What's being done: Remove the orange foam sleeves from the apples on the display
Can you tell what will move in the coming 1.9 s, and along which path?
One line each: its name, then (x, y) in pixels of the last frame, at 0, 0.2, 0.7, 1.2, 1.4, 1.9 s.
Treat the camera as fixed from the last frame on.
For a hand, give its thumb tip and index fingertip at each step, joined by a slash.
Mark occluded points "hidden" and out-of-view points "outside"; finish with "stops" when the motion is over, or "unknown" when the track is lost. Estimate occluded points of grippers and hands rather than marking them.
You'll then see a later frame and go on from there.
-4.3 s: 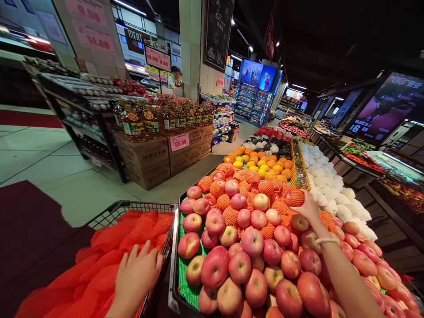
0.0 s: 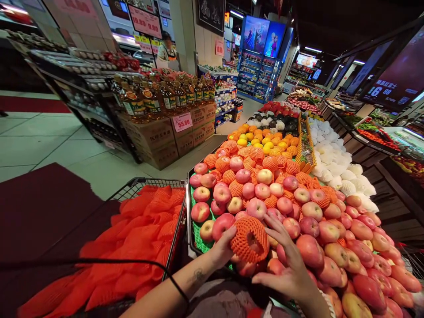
apple in orange foam sleeve: (250, 239) (246, 235) (246, 233) (245, 230) (250, 239) (259, 236)
left hand: (234, 227)/(253, 225) (236, 230)/(248, 218) (241, 239)/(239, 208) (247, 243)/(238, 211) (253, 257)/(244, 219) (247, 233)/(245, 228)
right hand: (254, 271)/(262, 236) (268, 258)/(254, 254) (240, 273)/(257, 228) (256, 252)/(257, 230) (248, 253)/(262, 229) (254, 249)/(269, 228)

